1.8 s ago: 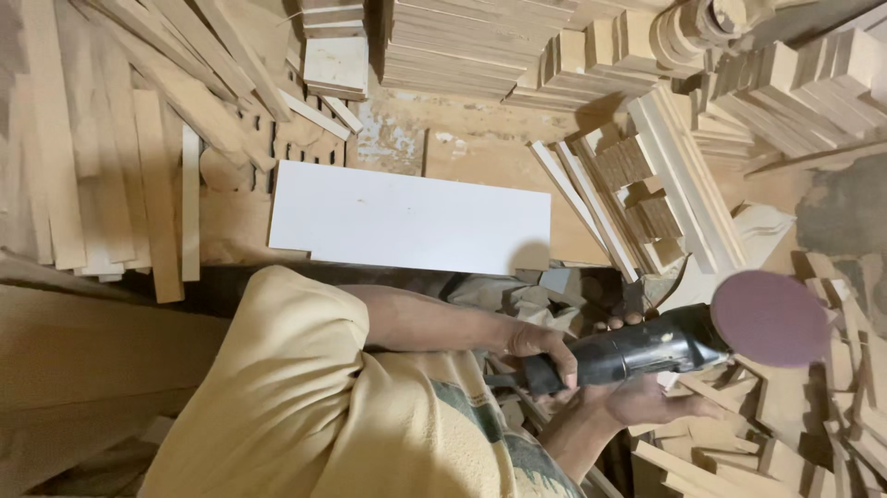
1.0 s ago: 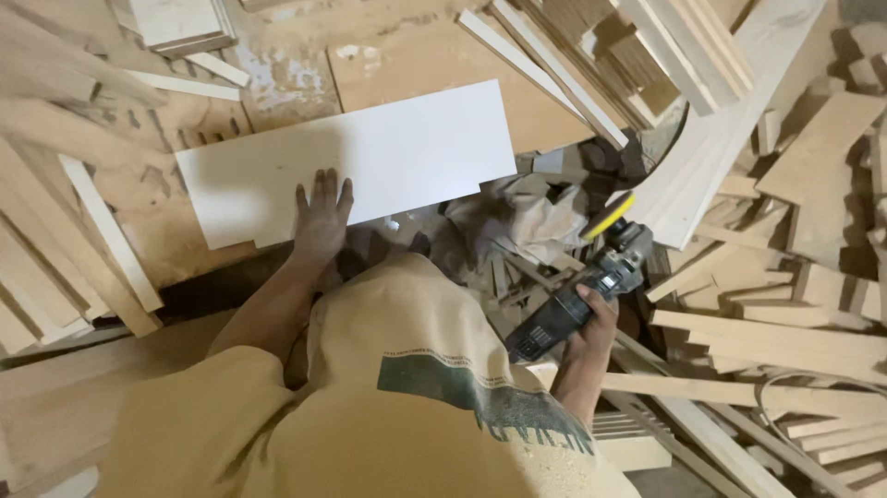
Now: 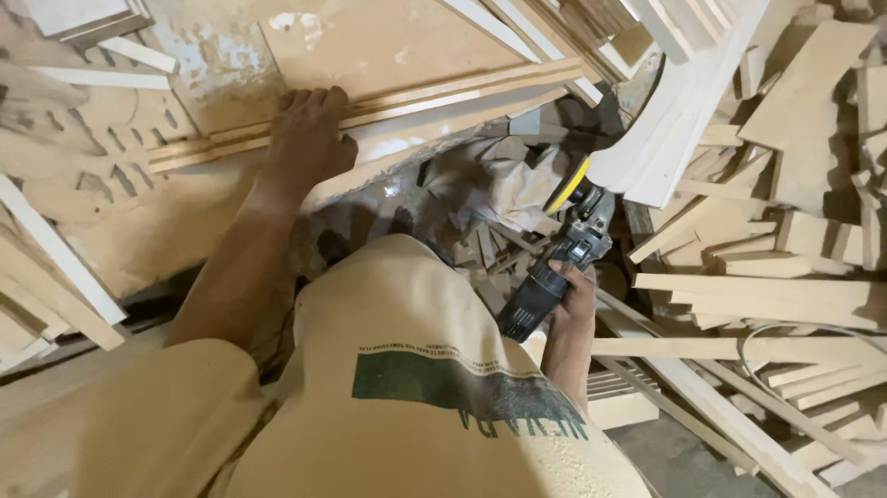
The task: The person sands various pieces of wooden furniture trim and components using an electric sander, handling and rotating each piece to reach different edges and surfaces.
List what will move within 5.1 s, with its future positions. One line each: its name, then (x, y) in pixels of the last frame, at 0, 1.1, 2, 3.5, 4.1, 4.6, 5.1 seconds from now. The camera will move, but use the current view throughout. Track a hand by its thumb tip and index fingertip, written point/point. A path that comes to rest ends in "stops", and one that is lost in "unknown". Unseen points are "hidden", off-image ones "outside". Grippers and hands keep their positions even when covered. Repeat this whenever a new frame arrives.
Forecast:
electric sander with yellow disc: (561, 263) (555, 267) (566, 139) (556, 129) (421, 136) (563, 120) (405, 136)
stack of white notched plywood panels: (367, 118) (335, 148) (311, 128) (316, 121) (291, 131) (296, 126) (269, 143)
left hand: (338, 140)/(340, 108) (234, 160)/(178, 147) (357, 145)/(338, 118) (280, 159)/(249, 129) (281, 149)/(273, 126) (288, 162)/(269, 124) (220, 165)/(229, 143)
right hand: (551, 262)/(556, 249) (545, 270)/(549, 251) (554, 183)/(573, 134) (544, 171)/(574, 133) (453, 184)/(437, 122) (555, 170)/(575, 139) (437, 188)/(415, 132)

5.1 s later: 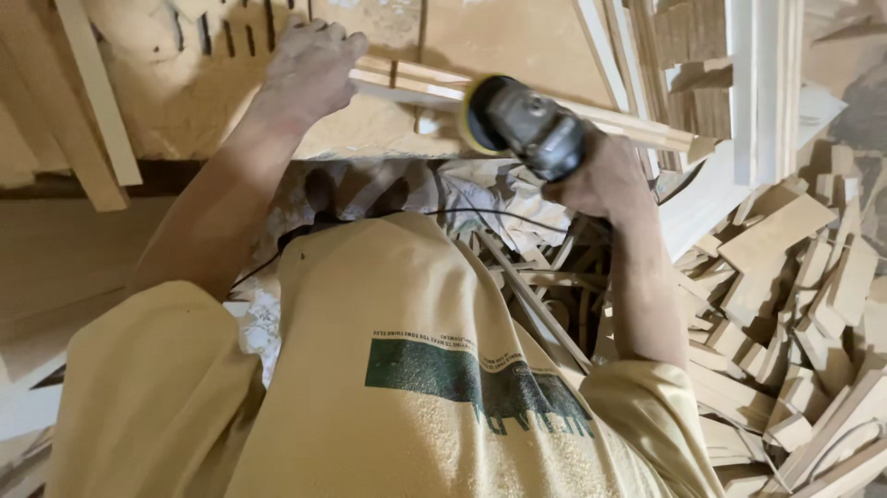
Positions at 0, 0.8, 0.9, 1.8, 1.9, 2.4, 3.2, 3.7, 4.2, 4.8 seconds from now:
electric sander with yellow disc: (552, 142) (616, 179) (644, 185) (546, 331) (533, 337) (477, 335) (493, 283) (522, 294) (518, 294) (501, 285)
stack of white notched plywood panels: (485, 102) (490, 105) (491, 104) (476, 92) (475, 90) (479, 100) (463, 100) (467, 102) stops
left hand: (336, 74)/(354, 55) (344, 84)/(354, 55) (350, 88)/(355, 54) (484, 121)/(512, 96) (475, 124)/(499, 104) (467, 111)/(484, 91) (454, 91)/(464, 66) (463, 97)/(471, 74) stops
right hand: (560, 201)/(560, 143) (595, 210)/(619, 179) (613, 218)/(640, 195) (535, 324)/(538, 323) (524, 332)/(526, 329) (474, 332)/(478, 320) (490, 277)/(487, 276) (509, 302)/(522, 279) (510, 298)/(513, 283) (497, 292)/(503, 273)

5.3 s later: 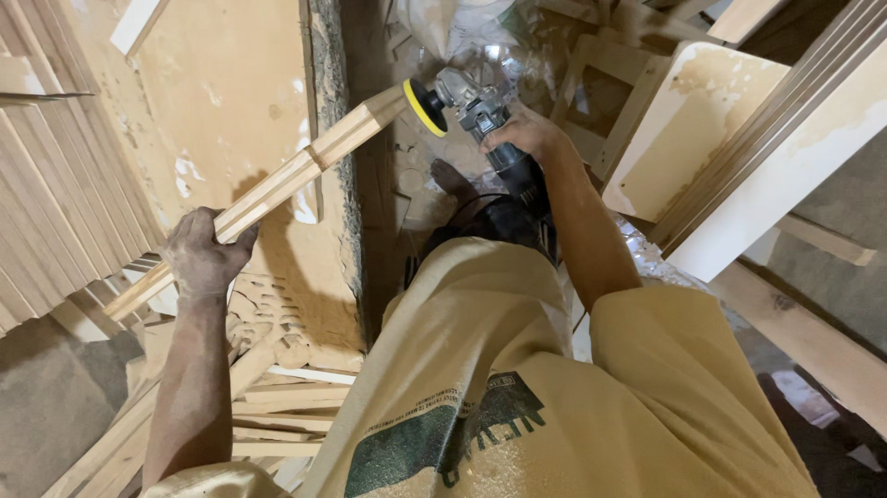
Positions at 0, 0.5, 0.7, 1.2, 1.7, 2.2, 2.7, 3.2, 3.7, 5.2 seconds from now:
electric sander with yellow disc: (493, 133) (487, 139) (485, 146) (488, 147) (492, 134) (492, 127) (586, 151) (659, 129) (655, 152) (580, 218)
stack of white notched plywood panels: (261, 201) (254, 203) (254, 202) (257, 201) (259, 201) (259, 199) (258, 183) (237, 194) (260, 166) (201, 103)
left hand: (253, 221)/(220, 223) (253, 217)/(223, 221) (254, 216)/(222, 221) (255, 217)/(223, 224) (256, 216)/(223, 222) (258, 217)/(222, 224) (238, 231)/(190, 237) (235, 210)/(236, 223) (248, 200)/(276, 200) (257, 50)/(253, 26)
right hand: (481, 148)/(481, 145) (475, 160)/(491, 123) (487, 170)/(490, 136) (481, 182)/(475, 141) (480, 153)/(485, 125) (485, 151)/(490, 140) (571, 155)/(572, 119) (648, 129)/(644, 100) (646, 157)/(639, 127) (567, 223)/(560, 204)

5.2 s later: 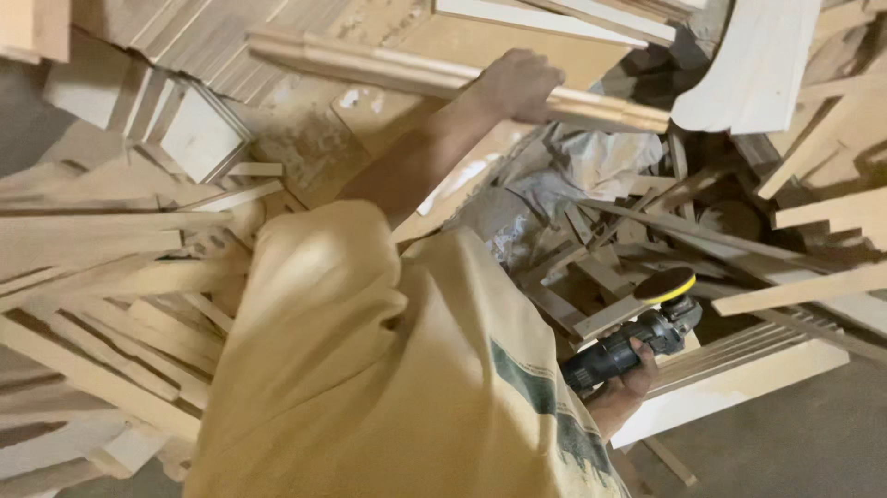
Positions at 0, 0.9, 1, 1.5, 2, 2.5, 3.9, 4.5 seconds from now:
electric sander with yellow disc: (633, 346) (638, 319) (635, 319) (629, 320) (633, 313) (627, 314) (604, 311) (622, 313)
left hand: (539, 104)/(547, 92) (517, 92)/(514, 57) (513, 80)/(519, 51) (367, 44)/(303, 15) (325, 35)/(312, 19) (306, 37)/(275, 44) (277, 17)/(251, 34) (294, 26)/(263, 44)
right hand: (629, 344)/(616, 329) (630, 321)/(627, 312) (629, 319)/(628, 305) (622, 322)/(621, 311) (625, 315)/(628, 305) (621, 315)/(621, 302) (604, 306)/(602, 294) (619, 307)/(617, 295)

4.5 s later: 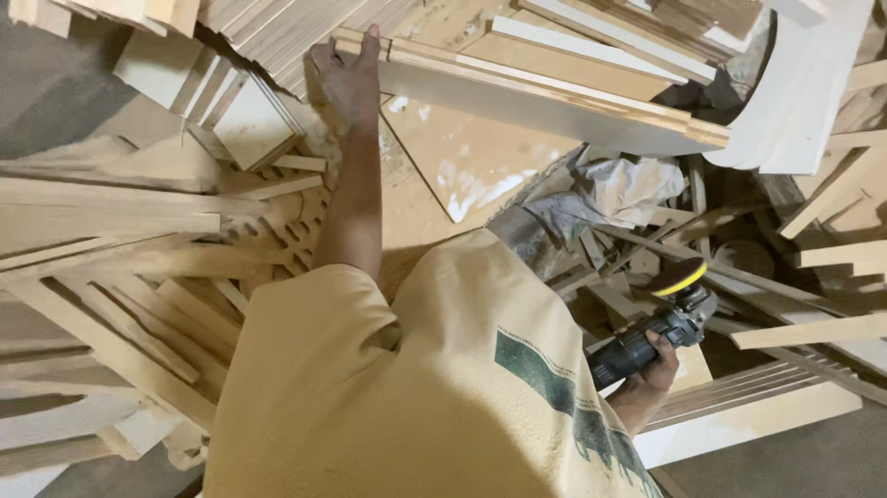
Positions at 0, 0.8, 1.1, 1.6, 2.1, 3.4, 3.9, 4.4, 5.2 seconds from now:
electric sander with yellow disc: (651, 339) (646, 333) (648, 331) (648, 341) (636, 339) (655, 235) (683, 232) (675, 232) (660, 236)
stack of white notched plywood panels: (527, 97) (523, 91) (523, 89) (523, 97) (515, 97) (531, 120) (530, 119) (532, 119) (542, 120)
left hand: (374, 29)/(338, 43) (367, 22)/(329, 36) (368, 19)/(327, 28) (393, 28)/(337, 13) (560, 116)/(562, 80) (534, 129)/(513, 104) (532, 130)/(511, 103) (531, 129)/(515, 103) (541, 129)/(520, 104)
right hand: (649, 333)/(646, 320) (646, 327)/(642, 315) (646, 326)/(642, 314) (650, 334)/(647, 316) (638, 332)/(639, 323) (650, 236)/(645, 231) (675, 245)/(670, 224) (668, 243)/(663, 227) (660, 242)/(661, 212)

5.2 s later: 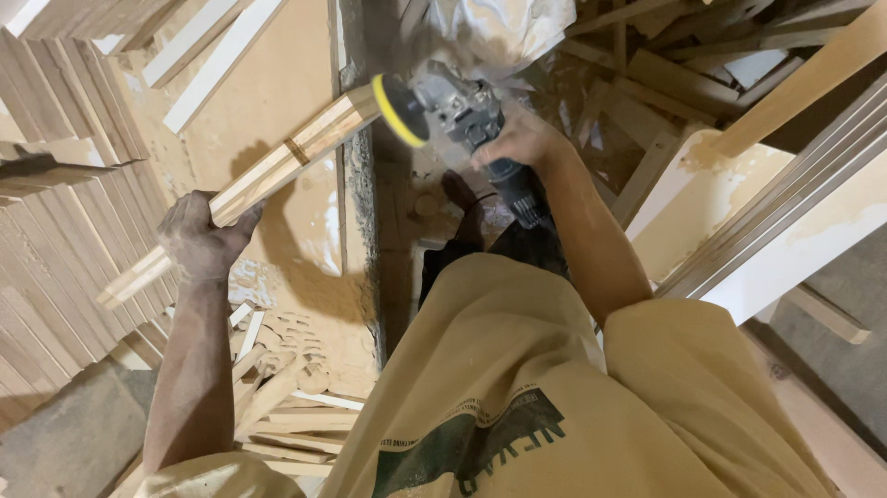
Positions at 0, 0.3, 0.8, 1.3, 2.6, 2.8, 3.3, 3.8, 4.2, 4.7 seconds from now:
electric sander with yellow disc: (482, 141) (490, 138) (489, 135) (471, 148) (613, 214) (621, 248) (594, 274) (557, 234) (638, 436) outside
stack of white notched plywood panels: (255, 188) (253, 187) (255, 188) (249, 189) (240, 201) (235, 203) (279, 257) (171, 383) (331, 305) (608, 287)
left hand: (259, 199)/(217, 213) (256, 198)/(215, 212) (259, 200)/(217, 214) (260, 199)/(219, 210) (249, 208)/(200, 205) (256, 208)/(209, 214) (294, 277)/(258, 265) (249, 413)/(228, 423) (358, 336)/(304, 325) (587, 309)/(556, 283)
right hand: (472, 166)/(473, 98) (481, 156)/(481, 95) (473, 146)/(474, 131) (451, 182)/(453, 146) (606, 218)/(607, 194) (623, 245)/(618, 230) (592, 282)/(580, 248) (547, 239)/(533, 208) (618, 438)/(637, 410) outside

